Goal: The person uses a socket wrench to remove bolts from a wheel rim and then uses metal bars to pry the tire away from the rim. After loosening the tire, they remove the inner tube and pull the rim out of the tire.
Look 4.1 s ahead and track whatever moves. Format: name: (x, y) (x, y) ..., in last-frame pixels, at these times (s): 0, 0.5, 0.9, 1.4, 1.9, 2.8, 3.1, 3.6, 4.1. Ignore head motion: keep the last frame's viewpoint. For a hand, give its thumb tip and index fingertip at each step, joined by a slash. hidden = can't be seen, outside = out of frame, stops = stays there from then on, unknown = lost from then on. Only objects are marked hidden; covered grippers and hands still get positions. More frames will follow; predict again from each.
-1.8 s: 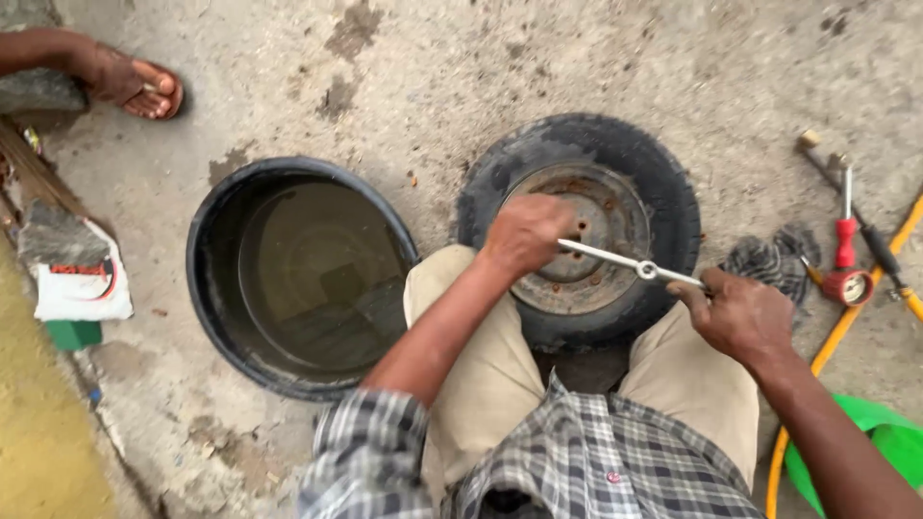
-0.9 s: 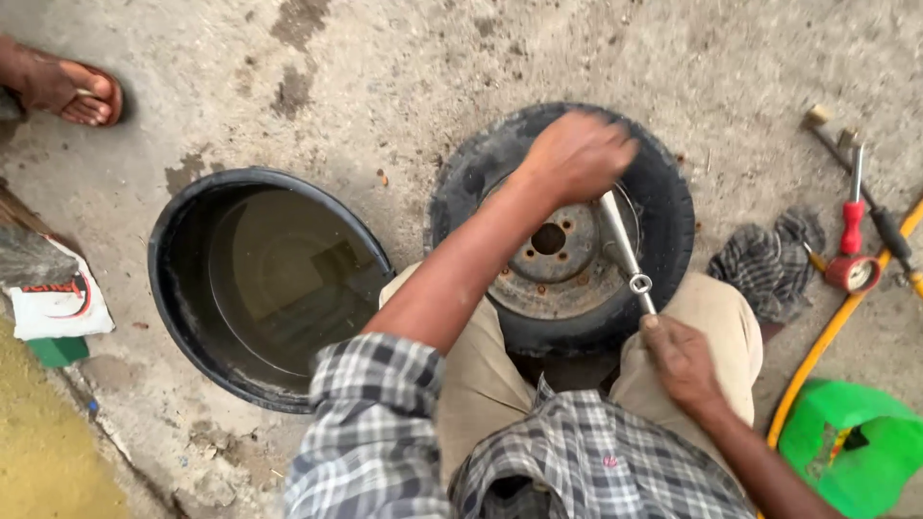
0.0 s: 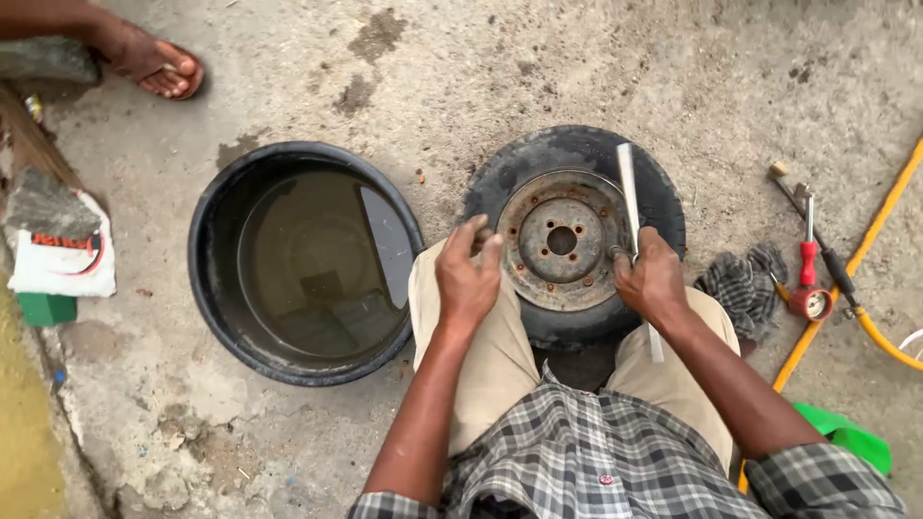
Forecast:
metal T-handle socket wrench: (639, 257) (644, 260) (649, 244) (621, 246) (602, 233) (619, 219) (619, 241) (628, 240) (616, 235)
left hand: (495, 242)/(484, 220) (479, 287)/(467, 264) (540, 253)/(488, 251) (519, 246)/(475, 247) (520, 244)/(478, 244) (645, 291)/(628, 269) (633, 295)/(623, 272) (574, 258)/(566, 250) (611, 157)/(602, 167)
right hand: (614, 257)/(645, 241) (638, 269)/(646, 257) (642, 254)/(648, 251) (622, 252)/(623, 248) (611, 251)/(609, 245) (596, 220)/(605, 212) (607, 196)/(626, 132) (674, 236)/(673, 226) (622, 287)/(635, 298)

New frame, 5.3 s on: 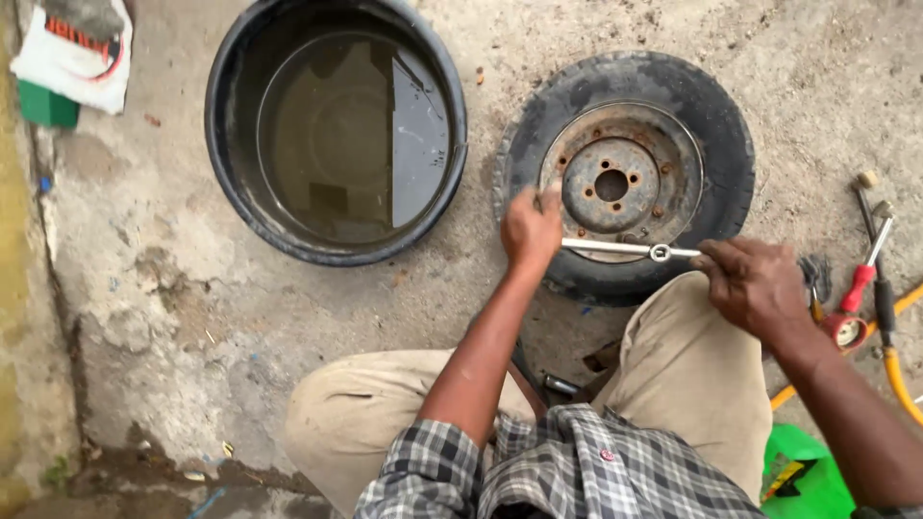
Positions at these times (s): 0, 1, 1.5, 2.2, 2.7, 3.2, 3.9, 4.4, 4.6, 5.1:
metal T-handle socket wrench: (658, 252) (682, 246) (686, 253) (650, 243) (677, 255) (694, 252) (653, 272) (637, 268) (647, 262) (651, 256)
left hand: (557, 187)/(547, 206) (704, 248)/(685, 235) (526, 225)/(485, 223) (535, 224)/(502, 229) (536, 228)/(506, 232) (532, 231)/(500, 234) (667, 113)/(647, 114) (659, 250)/(612, 191) (642, 325)/(616, 270) (583, 208)/(589, 207)
right hand: (697, 255)/(701, 244) (657, 300)/(658, 304) (681, 255)/(625, 243) (635, 235)/(653, 181) (663, 283)/(638, 227) (704, 292)/(692, 226) (668, 319)/(660, 320) (700, 248)/(717, 214) (656, 227)/(650, 180) (685, 288)/(724, 299)

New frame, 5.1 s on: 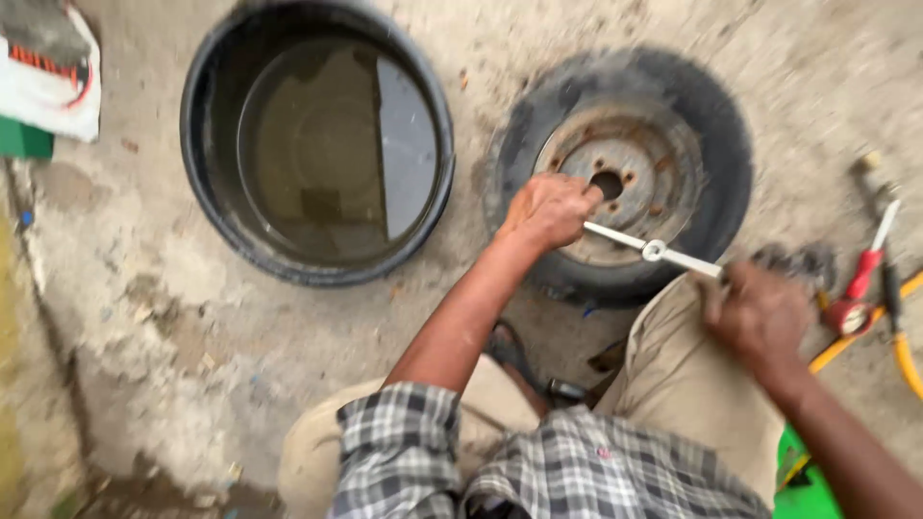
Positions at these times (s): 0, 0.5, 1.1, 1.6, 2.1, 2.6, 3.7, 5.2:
metal T-handle socket wrench: (652, 249) (664, 250) (629, 251) (651, 252) (655, 235) (663, 239) (660, 254) (730, 250)
left hand: (581, 204)/(587, 203) (621, 151)/(591, 147) (571, 156)/(552, 155) (689, 139)/(652, 121) (669, 295)/(637, 261) (605, 249)/(598, 246) (633, 101)/(619, 117) (569, 254)/(559, 232)
right hand: (688, 280)/(728, 290) (674, 305)/(681, 296) (622, 264)/(619, 232) (621, 244)/(625, 233) (671, 217)/(624, 179) (681, 238)/(712, 228) (658, 295)/(671, 300) (750, 307)/(759, 325)

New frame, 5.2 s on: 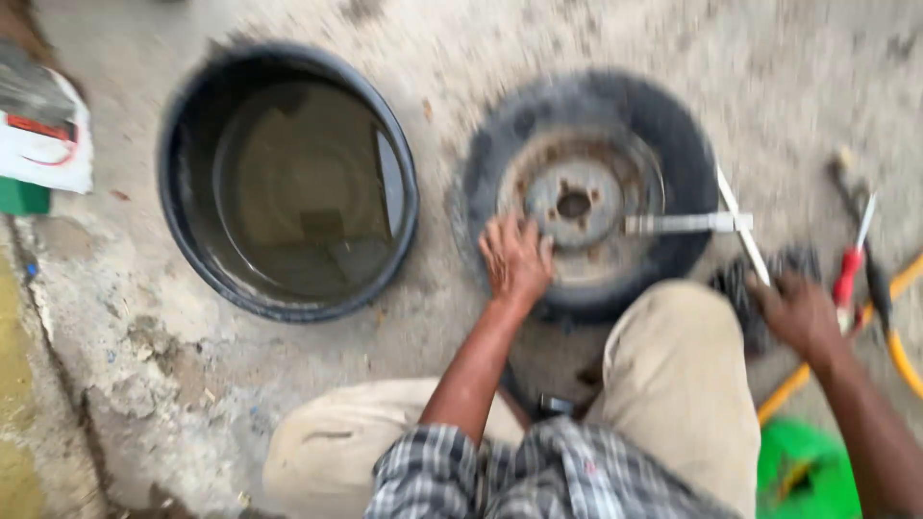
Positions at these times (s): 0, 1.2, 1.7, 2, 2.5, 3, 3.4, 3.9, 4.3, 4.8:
metal T-handle socket wrench: (728, 222) (817, 189) (808, 173) stops
left hand: (549, 247)/(537, 225) (560, 243)/(547, 219) (558, 234)/(544, 211) (550, 221)/(535, 203) (551, 224)/(539, 206) (550, 228)/(538, 213) stops
right hand: (751, 282)/(765, 299) (810, 192)/(821, 187) (699, 229)/(705, 216) (739, 179)/(732, 178) (623, 166)/(626, 157) (629, 172)/(629, 159) (624, 173)/(624, 159) (624, 166)/(623, 162) (621, 175)/(624, 166) (626, 171)/(616, 160)

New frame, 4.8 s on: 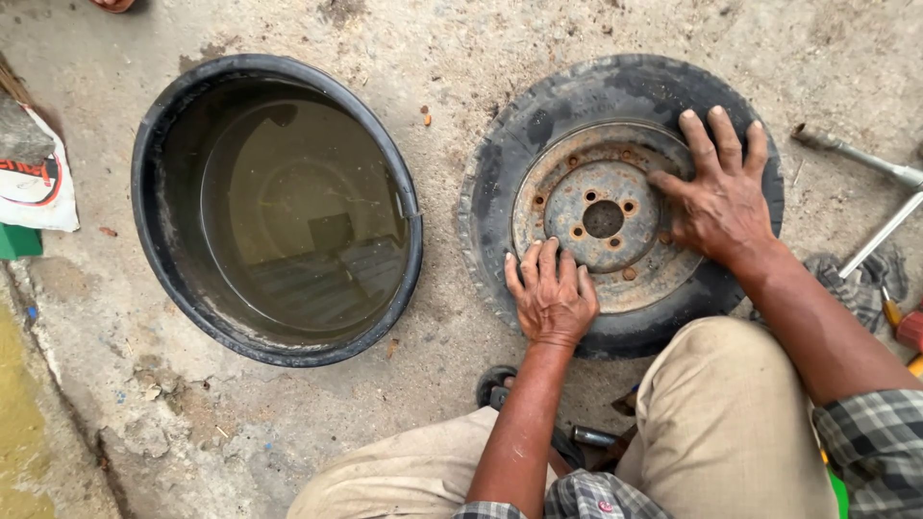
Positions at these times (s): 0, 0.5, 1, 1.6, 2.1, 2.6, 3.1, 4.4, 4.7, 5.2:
left hand: (580, 269)/(567, 253) (580, 271)/(564, 249) (515, 253)/(476, 230) (514, 246)/(455, 232) (521, 251)/(460, 235) (523, 253)/(463, 239) (524, 257)/(463, 243) (522, 257)/(461, 241) (515, 253)/(453, 239) (518, 243)/(458, 230)
right hand: (671, 198)/(658, 185) (666, 196)/(671, 193) (664, 213)/(666, 196) (659, 209)/(657, 196) (668, 234)/(658, 187) (672, 200)/(676, 198) (666, 209)/(664, 208) (690, 207)/(681, 180) (783, 181)/(771, 171) (824, 157)/(824, 143)

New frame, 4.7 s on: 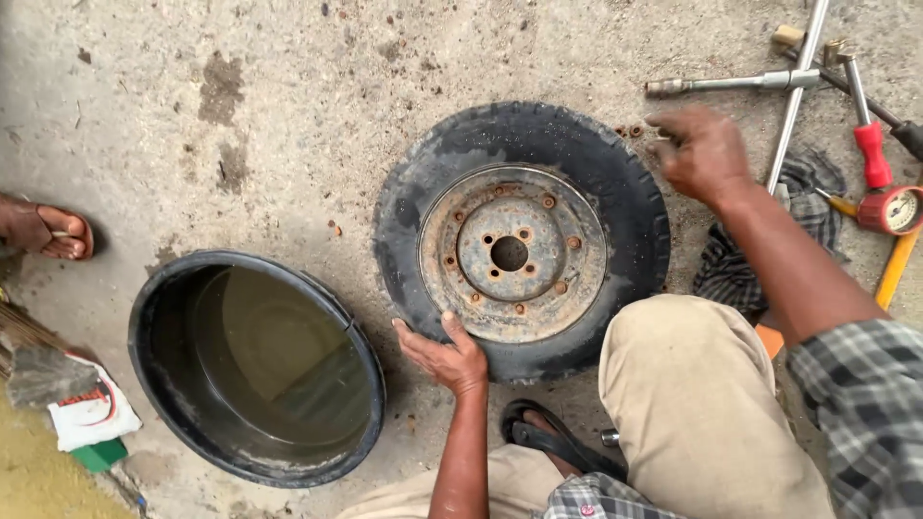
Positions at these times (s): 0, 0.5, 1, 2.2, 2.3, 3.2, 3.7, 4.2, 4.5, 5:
left hand: (449, 311)/(394, 318) (445, 302)/(394, 310) (444, 297)/(395, 303) stops
right hand: (668, 135)/(654, 130) (675, 110)/(670, 96) (517, 302)/(498, 294) (522, 305)/(511, 295) (525, 281)/(521, 283) (482, 224)/(476, 190) (480, 185)/(475, 191) (487, 232)/(475, 226) (534, 300)/(516, 300) (523, 302)/(508, 294)

